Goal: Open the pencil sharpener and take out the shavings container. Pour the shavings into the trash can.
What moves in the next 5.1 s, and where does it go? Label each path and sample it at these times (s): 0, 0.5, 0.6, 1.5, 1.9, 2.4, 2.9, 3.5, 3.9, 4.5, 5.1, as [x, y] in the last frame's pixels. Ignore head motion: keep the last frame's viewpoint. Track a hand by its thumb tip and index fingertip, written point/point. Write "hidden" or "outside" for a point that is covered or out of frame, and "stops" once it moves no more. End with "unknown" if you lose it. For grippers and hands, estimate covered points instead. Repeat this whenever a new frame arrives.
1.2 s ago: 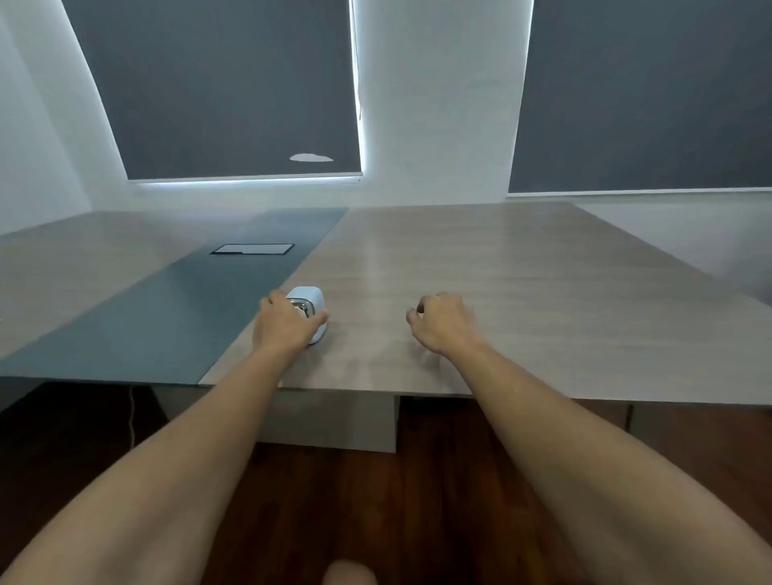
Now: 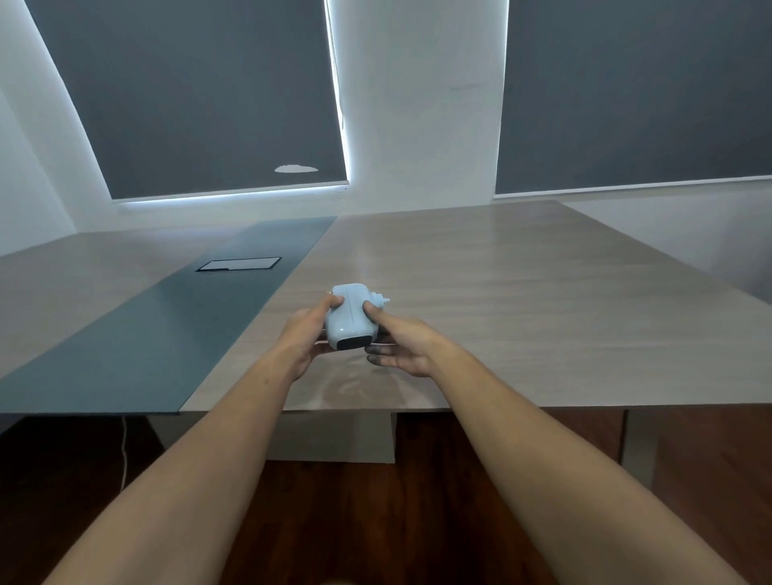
light blue pencil sharpener: [351, 316] [342, 311] [338, 316] [318, 340] [325, 375] stops
translucent blue shavings container: hidden [384, 322] [391, 323] [415, 326] [518, 322] outside outside outside outside outside outside
left hand: [341, 301]/[346, 308] [336, 299]/[339, 299] [333, 305]/[332, 304] [336, 316]/[301, 305] [438, 290]/[417, 280] outside outside outside outside outside outside/[756, 571]
right hand: [362, 306]/[361, 329] [390, 305]/[391, 319] [397, 308]/[401, 318] [419, 327]/[427, 317] [534, 317]/[539, 307] outside outside outside outside outside outside

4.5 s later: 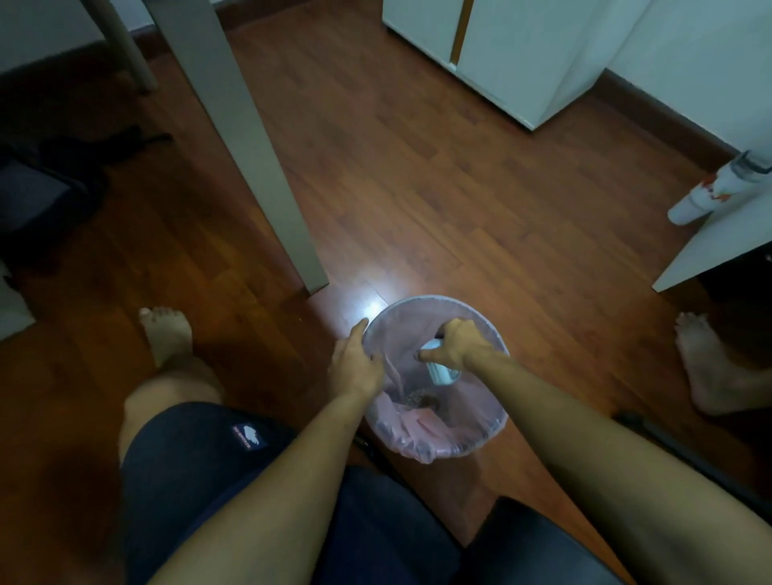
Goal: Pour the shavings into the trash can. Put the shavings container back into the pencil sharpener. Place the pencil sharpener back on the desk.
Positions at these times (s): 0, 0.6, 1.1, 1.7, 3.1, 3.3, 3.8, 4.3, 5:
translucent blue shavings container: [439, 363] [403, 225] hidden hidden hidden hidden hidden hidden hidden
left hand: [376, 348]/[363, 317] [301, 191]/[298, 193] unknown
right hand: [413, 357]/[436, 351] [365, 178]/[402, 208] unknown

